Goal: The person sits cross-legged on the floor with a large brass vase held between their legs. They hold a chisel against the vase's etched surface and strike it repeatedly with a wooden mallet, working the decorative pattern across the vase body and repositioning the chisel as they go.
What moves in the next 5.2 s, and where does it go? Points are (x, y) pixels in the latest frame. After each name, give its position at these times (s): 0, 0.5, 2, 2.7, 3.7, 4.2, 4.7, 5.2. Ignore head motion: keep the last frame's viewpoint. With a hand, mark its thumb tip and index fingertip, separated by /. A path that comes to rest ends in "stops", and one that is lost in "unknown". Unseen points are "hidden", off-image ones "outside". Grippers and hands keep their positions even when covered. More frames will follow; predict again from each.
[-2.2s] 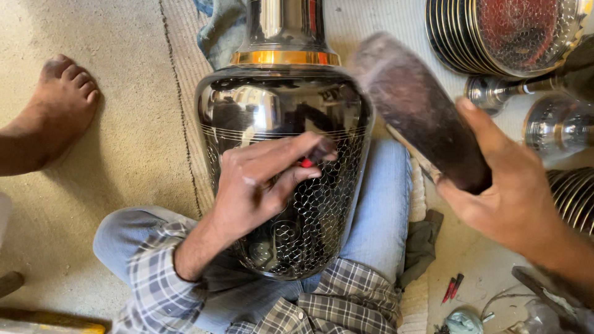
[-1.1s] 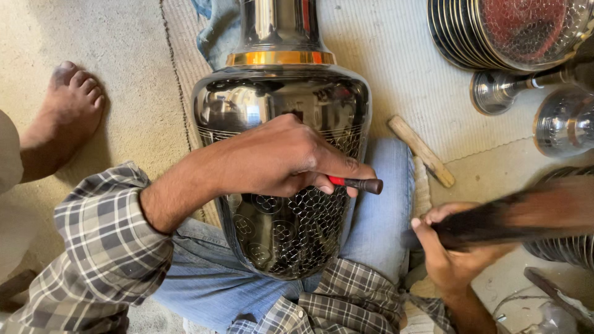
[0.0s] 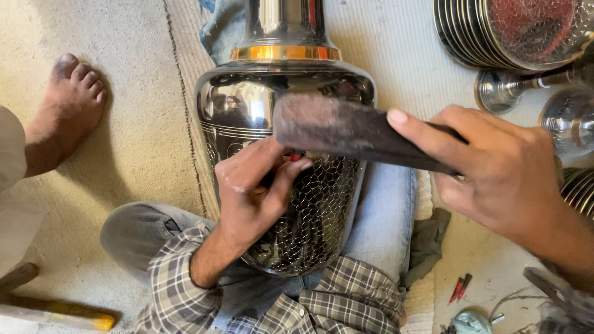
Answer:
dark wooden mallet: (369, 133) (337, 106) (431, 198) (483, 175) (350, 87) (344, 86) (369, 112) (448, 158)
small chisel with red band: (294, 156) (269, 154) (364, 179) (361, 165) (291, 141) (256, 150) (300, 145) (360, 156)
left hand: (303, 158)/(296, 124) (290, 159)/(258, 140) (346, 186)/(388, 174) (324, 163)/(377, 154) (299, 150)/(291, 117) (283, 152)/(247, 132) (307, 149)/(299, 118) (330, 160)/(377, 147)
right hand: (431, 155)/(413, 103) (459, 145)/(405, 81) (398, 222)/(455, 198) (407, 204)/(446, 177) (449, 139)/(400, 64) (456, 126)/(386, 52) (465, 150)/(424, 76) (421, 199)/(472, 162)

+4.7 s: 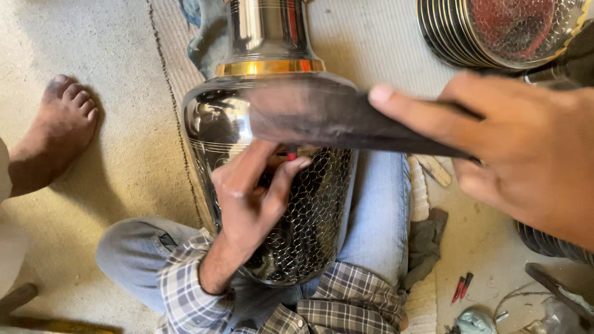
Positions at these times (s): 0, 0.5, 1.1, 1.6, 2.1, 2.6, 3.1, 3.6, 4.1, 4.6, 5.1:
dark wooden mallet: (357, 119) (441, 158) (425, 112) (336, 85) (278, 79) (430, 92) (413, 170) (438, 183) (455, 132) (327, 96) (372, 115)
small chisel with red band: (291, 154) (352, 163) (327, 139) (276, 141) (256, 157) (320, 136) (347, 169) (347, 155) (331, 150) (271, 138) (262, 164)
left hand: (299, 158)/(289, 129) (322, 167)/(367, 153) (308, 151)/(329, 124) (291, 148)/(273, 119) (281, 157)/(253, 145) (311, 151)/(323, 114) (307, 168)/(363, 157) (315, 162)/(366, 153) (303, 154)/(338, 138) (283, 149)/(263, 111) (283, 175)/(252, 143)
right hand: (454, 151)/(407, 82) (417, 201)/(464, 162) (426, 170)/(459, 104) (451, 119)/(372, 55) (434, 115)/(341, 60) (457, 130)/(497, 63) (415, 202)/(435, 182) (404, 207)/(444, 181) (423, 182)/(465, 133) (441, 117)/(377, 56) (418, 159)/(415, 83)

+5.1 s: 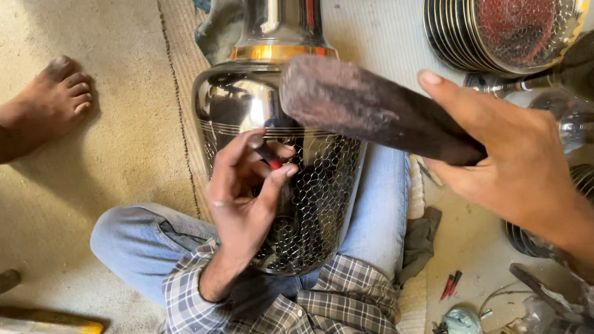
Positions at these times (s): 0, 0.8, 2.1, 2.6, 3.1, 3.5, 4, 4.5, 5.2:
dark wooden mallet: (381, 109) (306, 129) (407, 134) (438, 192) (441, 229) (455, 192) (418, 193) (410, 198) (424, 201)
small chisel with red band: (266, 154) (251, 165) (332, 160) (350, 190) (340, 145) (339, 164) (349, 179) (358, 173) (353, 178)
left hand: (286, 167)/(257, 132) (277, 163)/(234, 151) (311, 167)/(338, 144) (315, 187)/(372, 178) (321, 160)/(357, 131) (321, 169)/(357, 144) (323, 177)/(369, 171) (343, 185)/(383, 171) (325, 179)/(376, 171)
right hand: (421, 155)/(427, 78) (438, 140)/(327, 107) (423, 180)/(450, 117) (400, 215)/(430, 192) (384, 220)/(409, 211) (392, 217)/(428, 195) (399, 219)/(440, 202) (387, 226)/(427, 205) (394, 219)/(449, 202)

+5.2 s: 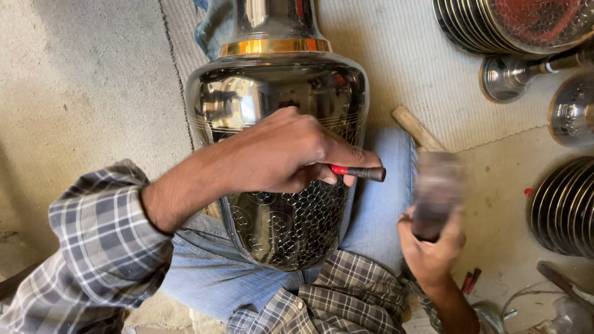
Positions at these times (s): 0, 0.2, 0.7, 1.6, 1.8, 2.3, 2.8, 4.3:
dark wooden mallet: (436, 195) (410, 171) (529, 90) (551, 90) (375, 129) (483, 156) (405, 200) (429, 109)
small chisel with red band: (355, 172) (348, 158) (288, 137) (290, 136) (298, 151) (357, 164) (358, 188) (282, 130)
left hand: (328, 173)/(379, 165) (312, 153)/(360, 137) (299, 155)/(284, 123) (303, 151)/(286, 124) (308, 153)/(300, 127) (319, 165)/(365, 154) (338, 186)/(385, 181) (299, 142)/(285, 111)
right hand: (406, 214)/(463, 196) (410, 208)/(443, 178) (456, 145)/(527, 90) (481, 142)/(511, 114) (455, 162)/(449, 100) (415, 206)/(443, 175) (394, 219)/(415, 198) (443, 161)/(478, 104)

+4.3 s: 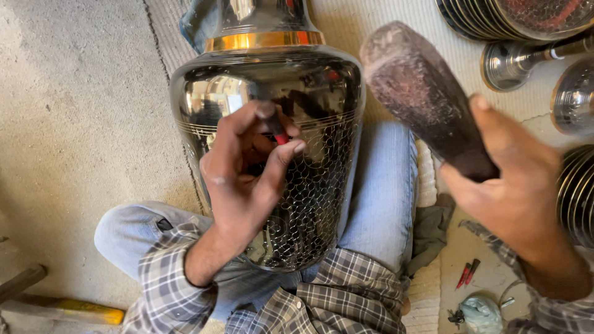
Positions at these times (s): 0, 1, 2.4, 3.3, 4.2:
dark wooden mallet: (429, 100) (449, 78) (443, 146) (467, 52) (400, 43)
small chisel with red band: (276, 127) (320, 126) (353, 140) (267, 132) (295, 111)
left hand: (294, 139)/(278, 108) (316, 140)/(323, 108) (299, 146)/(355, 125) (289, 138)/(262, 114) (302, 128)/(289, 95)
right hand: (444, 154)/(481, 95) (437, 149)/(450, 75) (419, 187)/(483, 141) (463, 116)/(462, 25) (460, 108)/(418, 23)

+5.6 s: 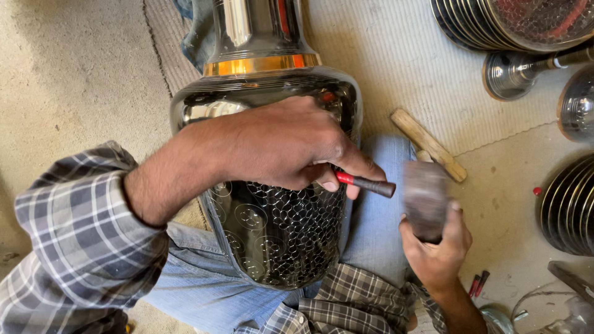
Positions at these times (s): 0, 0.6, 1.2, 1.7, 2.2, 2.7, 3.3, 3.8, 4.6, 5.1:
dark wooden mallet: (426, 200) (410, 158) (478, 108) (394, 71) (414, 114) (492, 149) (416, 184) (449, 190) (522, 118) (482, 103)
small chisel with red band: (363, 184) (342, 148) (280, 122) (300, 122) (338, 132) (359, 160) (362, 174) (369, 175) (341, 141) (341, 140)
left hand: (320, 176)/(383, 178) (311, 152)/(356, 131) (298, 135)/(269, 96) (310, 138)/(298, 101) (325, 148)/(352, 108) (312, 160)/(379, 145) (338, 173)/(386, 159) (329, 181)/(391, 169) (324, 159)/(353, 125) (307, 147)/(345, 121)
right hand: (409, 217)/(457, 201) (421, 195)/(447, 166) (412, 173)/(464, 127) (465, 143)/(445, 56) (442, 174)/(462, 115) (418, 203)/(477, 160) (402, 216)/(421, 195) (412, 213)/(479, 205) (448, 174)/(534, 136) (448, 168)/(484, 109)

